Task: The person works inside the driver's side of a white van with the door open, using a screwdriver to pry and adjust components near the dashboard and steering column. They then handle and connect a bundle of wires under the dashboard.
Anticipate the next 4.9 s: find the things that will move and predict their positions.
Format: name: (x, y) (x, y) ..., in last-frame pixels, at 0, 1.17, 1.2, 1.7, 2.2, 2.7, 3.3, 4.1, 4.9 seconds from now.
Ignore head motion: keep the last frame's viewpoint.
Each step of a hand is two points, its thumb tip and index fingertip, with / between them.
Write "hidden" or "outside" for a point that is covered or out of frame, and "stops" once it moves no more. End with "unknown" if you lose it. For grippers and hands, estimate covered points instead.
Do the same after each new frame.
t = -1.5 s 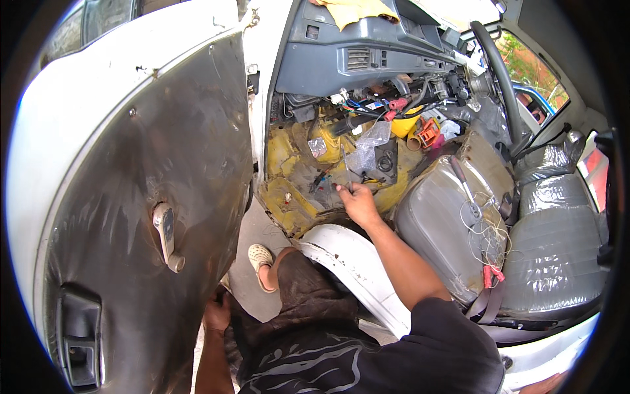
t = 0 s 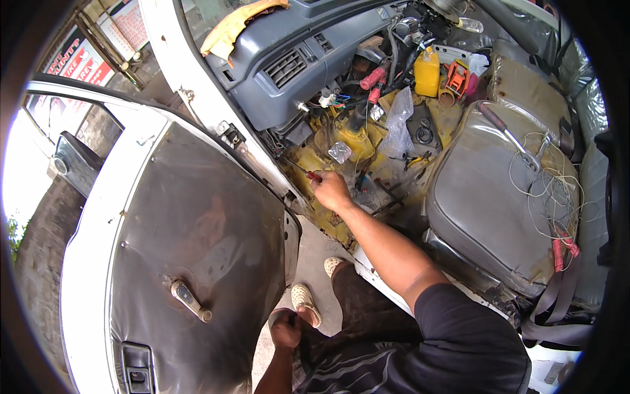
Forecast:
right hand: (311, 179)/(311, 177) (311, 182)/(312, 179) (312, 181)/(312, 180) (317, 164)/(312, 170) (307, 172)/(310, 168) (315, 181)/(310, 171) (315, 171)/(323, 162) (312, 183)/(316, 177) (315, 177)/(322, 173)

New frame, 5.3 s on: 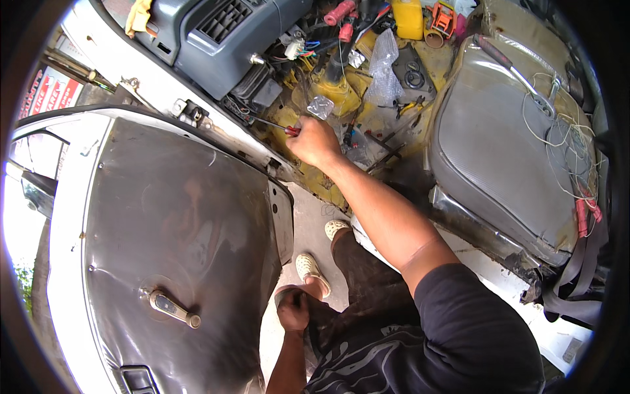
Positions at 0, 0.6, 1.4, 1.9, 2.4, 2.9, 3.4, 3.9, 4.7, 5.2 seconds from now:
right hand: (291, 139)/(300, 133) (290, 137)/(298, 132) (290, 136)/(298, 132) (289, 134)/(298, 129) (291, 133)/(297, 124) (290, 132)/(296, 124) (288, 133)/(289, 121) (287, 130)/(295, 124) (293, 135)/(303, 137) (294, 134)/(304, 138)

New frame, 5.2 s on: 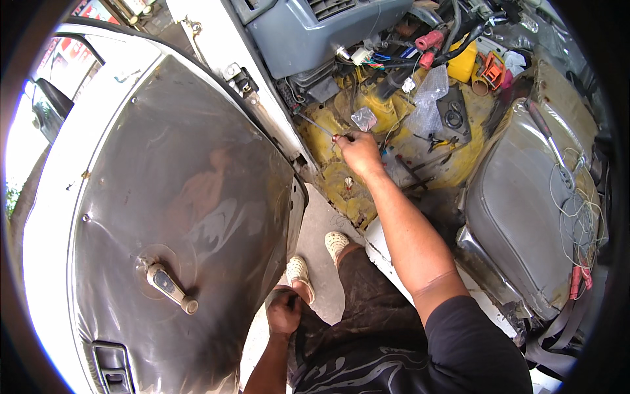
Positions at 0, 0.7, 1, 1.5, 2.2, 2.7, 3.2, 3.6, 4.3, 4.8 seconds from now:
red-handled screwdriver: (335, 137) (337, 135) (336, 136) (335, 138) (335, 139) (334, 141) (357, 146) (383, 154) stops
right hand: (336, 137)/(343, 144) (336, 137)/(344, 141) (336, 136)/(343, 144) (339, 134)/(335, 145) (336, 141)/(348, 143) (338, 146)/(349, 141) (360, 154)/(367, 145) (384, 163)/(391, 158) (303, 111)/(307, 113) (306, 113)/(309, 115)

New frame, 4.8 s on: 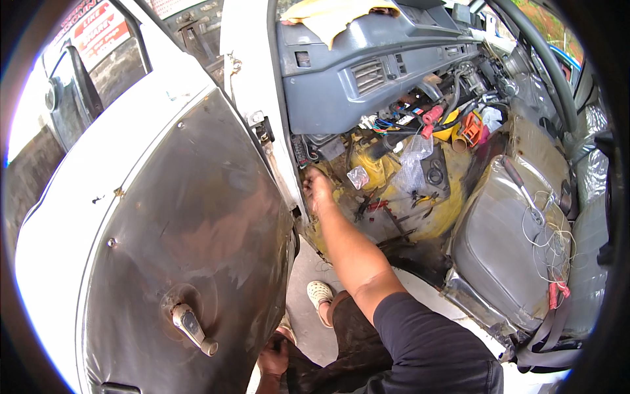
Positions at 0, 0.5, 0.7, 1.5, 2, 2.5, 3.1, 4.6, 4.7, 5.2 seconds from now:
black fuse box: (301, 153) (308, 155) (309, 155) (311, 160) (306, 160) (309, 169) stops
gray wire bundle: hidden hidden hidden hidden hidden (339, 191) (342, 173) (346, 178) stops
left hand: (286, 341)/(282, 337) (284, 342)/(282, 338) (284, 342)/(282, 338) (321, 300)/(311, 292) (317, 159)/(320, 166) (305, 174)/(318, 172) (302, 176)/(312, 174) stops
right hand: (307, 167)/(309, 170) (313, 166)/(317, 175) (316, 164)/(323, 176) (312, 171)/(335, 172) (329, 183)/(337, 166) (343, 210)/(338, 183) (366, 170)/(370, 170) (368, 181)/(368, 186) (367, 182)/(368, 187) (366, 184)/(363, 185)

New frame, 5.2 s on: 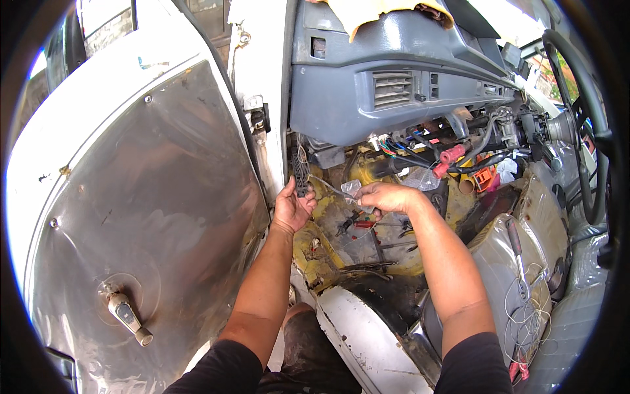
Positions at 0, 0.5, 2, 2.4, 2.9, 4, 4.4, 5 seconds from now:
gray wire bundle: (337, 191) (336, 192) (334, 194) (333, 189) (325, 206) (333, 195) stops
left hand: (291, 175)/(303, 176) (291, 176)/(302, 178) (289, 179)/(302, 181) (289, 176)/(303, 180) (290, 176)/(305, 181) (291, 179)/(304, 185) stops
right hand: (358, 204)/(354, 203) (357, 205)/(355, 206) (354, 205)/(356, 207) (357, 200)/(359, 198) (333, 216)/(324, 207) (359, 212)/(351, 206) stops

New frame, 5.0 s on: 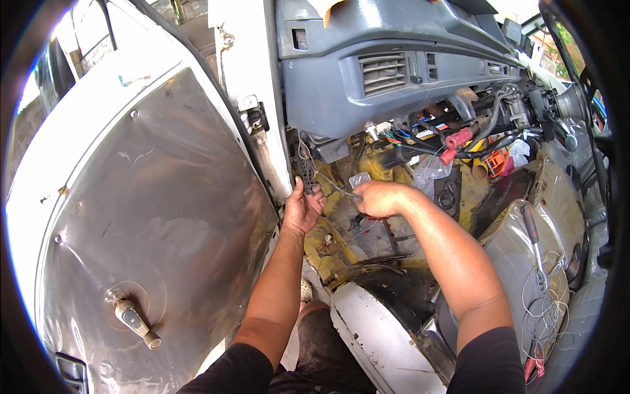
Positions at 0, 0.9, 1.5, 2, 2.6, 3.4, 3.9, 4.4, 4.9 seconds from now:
black fuse box: (306, 172) (305, 172) (305, 172) (308, 171) (317, 164) (314, 168) stops
gray wire bundle: (340, 190) (339, 188) (340, 189) (346, 182) (354, 165) (346, 179) (345, 183) (346, 189) (344, 181)
left hand: (295, 175)/(311, 185) (295, 176)/(309, 183) (295, 175)/(310, 183) (314, 178)/(315, 180) (317, 155)/(310, 160) (308, 166)/(309, 169) (302, 165)/(311, 164) (295, 169)/(306, 165) (297, 168)/(306, 163)
right hand: (363, 207)/(360, 203) (361, 206)/(363, 204) (361, 206)/(364, 206) (370, 199)/(366, 195) (378, 185)/(376, 182) (361, 196)/(362, 189) (359, 196)/(361, 190) (368, 201)/(368, 196) (372, 198)/(372, 193)

